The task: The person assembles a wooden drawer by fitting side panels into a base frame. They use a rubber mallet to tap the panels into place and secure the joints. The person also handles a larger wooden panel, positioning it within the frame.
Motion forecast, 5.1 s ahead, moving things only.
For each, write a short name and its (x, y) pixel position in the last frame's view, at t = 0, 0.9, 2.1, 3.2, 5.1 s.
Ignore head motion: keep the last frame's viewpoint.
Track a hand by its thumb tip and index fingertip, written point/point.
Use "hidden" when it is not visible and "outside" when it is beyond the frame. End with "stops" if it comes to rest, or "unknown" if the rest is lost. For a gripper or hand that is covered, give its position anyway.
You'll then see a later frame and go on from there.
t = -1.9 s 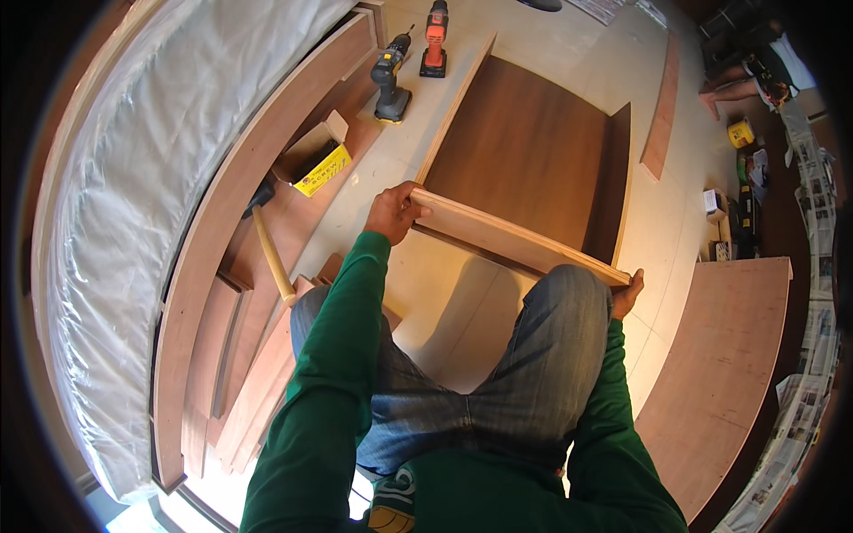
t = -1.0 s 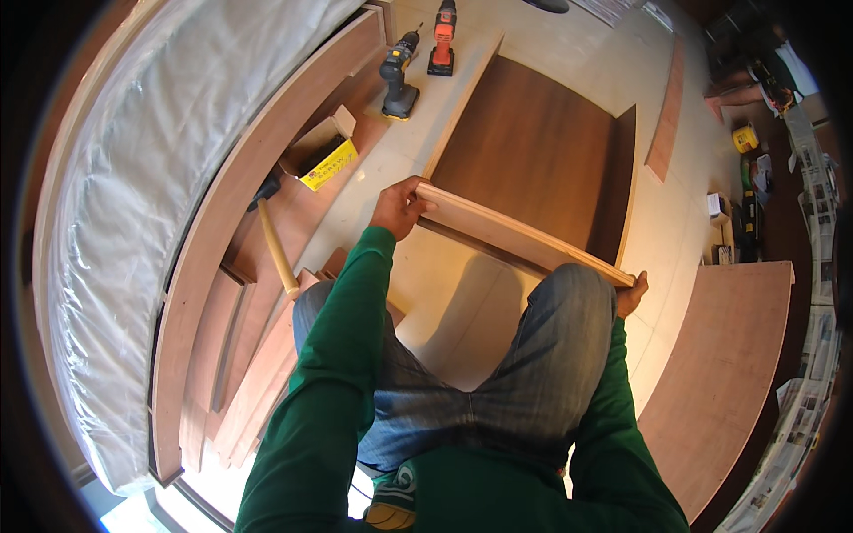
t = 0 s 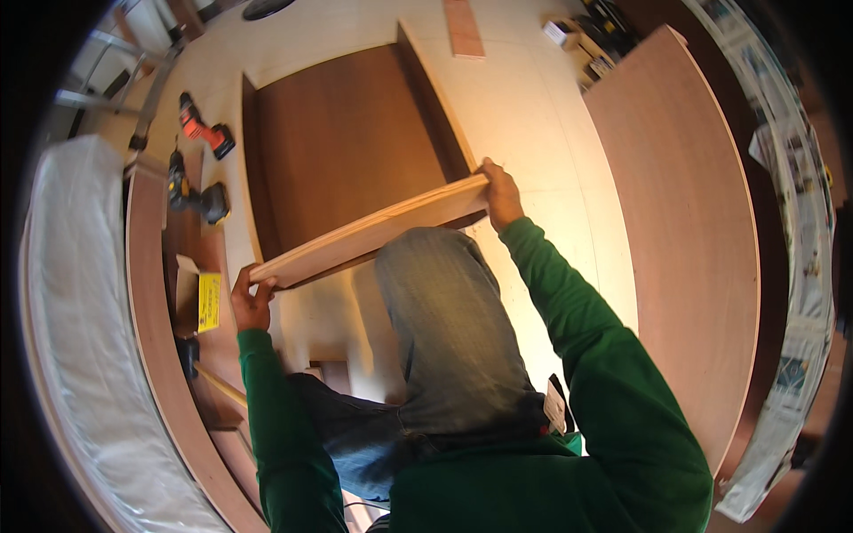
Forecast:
light wooden drawer panel: (373, 232) (354, 247) (336, 262) (343, 311) (390, 250)
rubber mallet with wooden handle: (213, 380) (213, 380) (224, 384) (268, 353) (646, 265)
left hand: (273, 278)/(264, 267) (291, 269)/(279, 253) (241, 378)/(244, 397) (348, 381)/(337, 376) (409, 247)/(410, 231)
right hand: (488, 162)/(474, 177) (532, 171)/(518, 178) (483, 148)/(477, 161) (488, 250)/(483, 249) (684, 212)/(667, 239)

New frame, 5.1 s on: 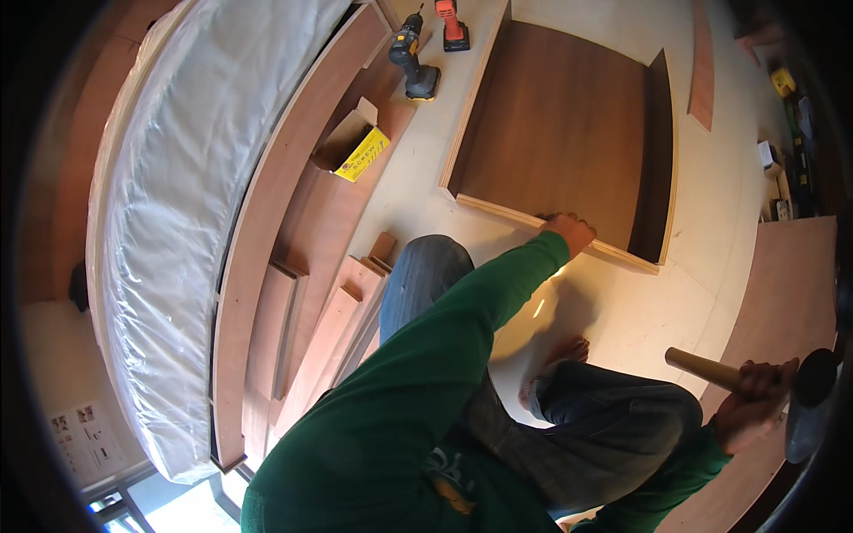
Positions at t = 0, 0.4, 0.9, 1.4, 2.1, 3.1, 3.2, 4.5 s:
light wooden drawer panel: (557, 232) (555, 223) (559, 227) (551, 219) (555, 223) (580, 203) (581, 204) (559, 187)
rubber mallet with wooden handle: (760, 386) (763, 378) (772, 405) (652, 362) (627, 326) (661, 343) (667, 340) (748, 245)
left hand: (577, 242)/(587, 230) (583, 232)/(589, 229) (571, 237)/(581, 221) (549, 227)/(554, 204) (550, 231)/(556, 214) (585, 219)/(590, 198) (586, 218)/(591, 197) (594, 211)/(594, 193)
right hand: (795, 370)/(776, 380) (800, 357)/(780, 369) (798, 375)/(785, 378) (652, 354)/(652, 355) (628, 314)/(622, 313) (655, 336)/(661, 327) (661, 336)/(667, 325) (744, 244)/(744, 234)

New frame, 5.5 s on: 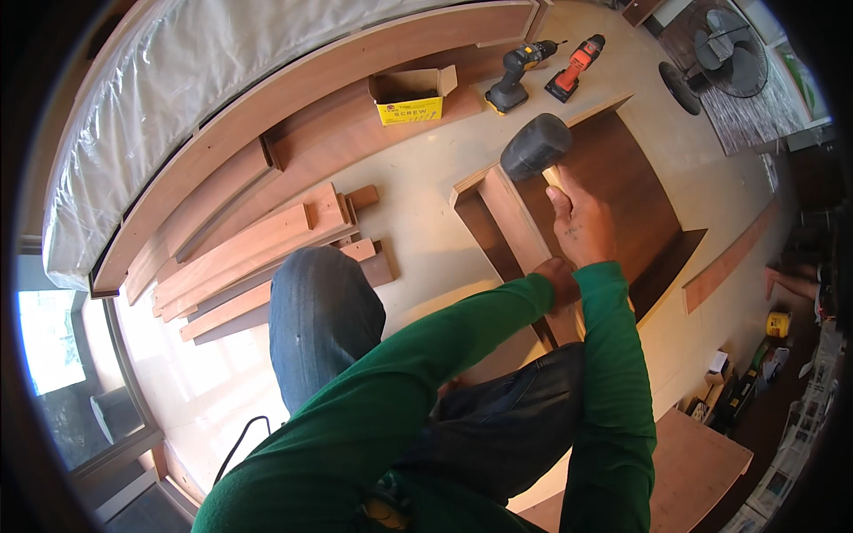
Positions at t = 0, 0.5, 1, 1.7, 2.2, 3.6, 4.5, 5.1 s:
light wooden drawer panel: (538, 260) (538, 259) (528, 250) (532, 245) (528, 272) (535, 265) (523, 273) (522, 273)
rubber mallet with wooden handle: (561, 191) (567, 201) (539, 200) (538, 202) (585, 224) (566, 182) (566, 190) (565, 191)
left hand: (545, 320)/(562, 296) (546, 317)/(556, 301) (551, 302)/(549, 289) (542, 280)/(549, 267) (528, 290)/(534, 268) (523, 253)/(522, 250) (506, 266)/(509, 258) (504, 267)/(508, 259)
right hand: (552, 192)/(556, 169) (561, 193)/(566, 180) (538, 190)/(535, 199) (535, 194)/(529, 202) (576, 210)/(579, 219) (555, 184)/(555, 163) (554, 186)/(554, 162) (555, 191)/(559, 176)

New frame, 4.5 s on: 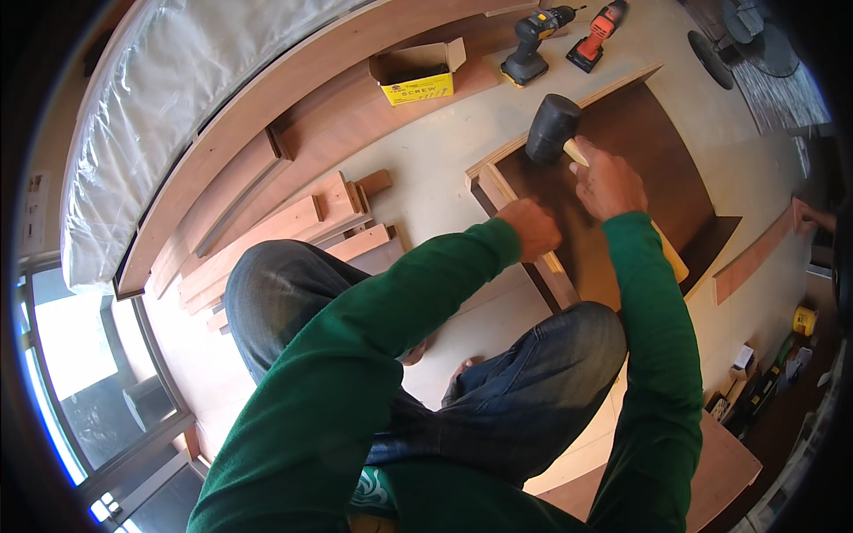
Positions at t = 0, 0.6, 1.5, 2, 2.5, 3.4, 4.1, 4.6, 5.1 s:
light wooden drawer panel: (546, 261) (545, 260) (542, 282) (543, 276) (548, 277) (546, 274) (544, 270) (542, 271) (537, 266)
rubber mallet with wooden handle: (593, 173) (591, 176) (657, 229) (671, 293) (623, 415) (608, 406) (622, 397) (549, 221) (533, 209)
left hand: (529, 253)/(531, 244) (527, 253)/(531, 245) (509, 243)/(516, 231) (515, 251)/(517, 231) (524, 253)/(533, 234) (522, 251)/(535, 232) (528, 249)/(537, 240) (552, 244)/(554, 243) (550, 243)/(551, 240)
right hand: (580, 169)/(580, 142) (579, 176)/(585, 158) (644, 240)/(652, 235) (663, 299)/(668, 298) (616, 414)/(624, 412) (598, 403)/(602, 406) (615, 396)/(628, 385) (544, 228)/(553, 207) (530, 217)/(538, 197)

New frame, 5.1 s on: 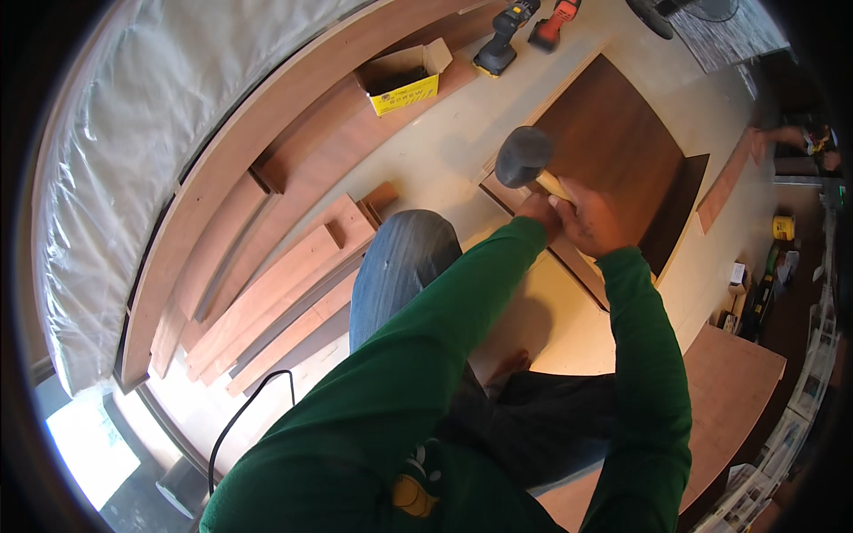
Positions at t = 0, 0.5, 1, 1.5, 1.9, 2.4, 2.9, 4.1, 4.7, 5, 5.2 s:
rubber mallet with wooden handle: (562, 193) (562, 194) (570, 198) (664, 323) (645, 341) (643, 339) (641, 345) (631, 306) (605, 293) stops
left hand: (565, 220)/(563, 216) (555, 228)/(556, 220) (547, 235)/(548, 228) (543, 237)/(546, 222) (539, 231)/(545, 211) (538, 232)/(545, 212) (535, 231)/(543, 214) (540, 230)/(547, 217) stops
right hand: (563, 201)/(563, 181) (562, 201)/(561, 184) (566, 201)/(568, 188) (659, 327)/(663, 319) (639, 344)/(644, 337) (640, 343)/(642, 343) (636, 347)/(640, 346) (626, 316)/(637, 302) (595, 301)/(608, 289) (596, 299)/(609, 284) (598, 298)/(612, 283)

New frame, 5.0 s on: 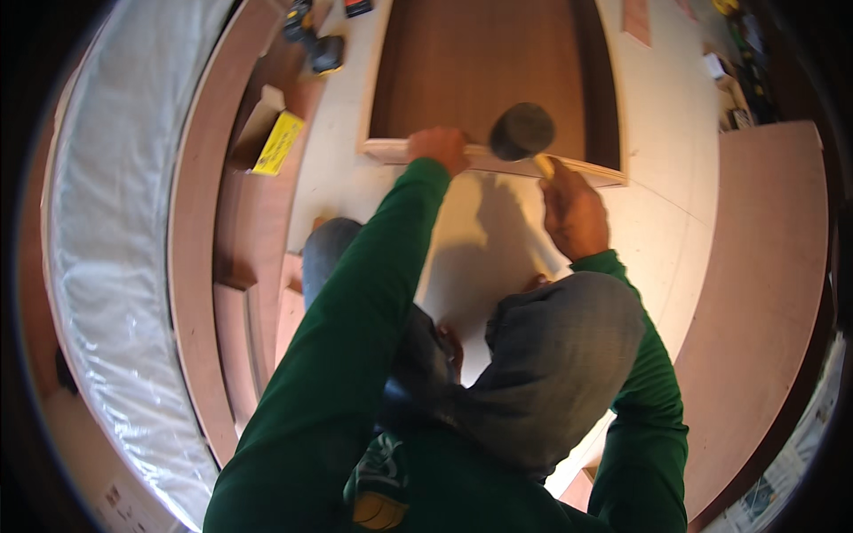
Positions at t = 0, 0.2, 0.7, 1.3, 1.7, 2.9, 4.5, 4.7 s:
rubber mallet with wooden handle: (546, 169) (541, 169) (539, 168) (529, 169) (523, 183) (540, 200) (507, 193) (528, 189)
left hand: (462, 168)/(452, 151) (465, 165)/(457, 152) (466, 164)/(462, 147) (469, 166)/(458, 149) (462, 168)/(439, 148) (447, 166)/(423, 143) (452, 148)/(453, 143) (463, 141)/(464, 140)
right hand: (544, 187)/(547, 162) (543, 186)/(546, 159) (538, 183)/(542, 160) (530, 181)/(533, 159) (509, 188)/(517, 174) (510, 197)/(523, 163) (500, 169)/(511, 182) (518, 173)/(527, 182)

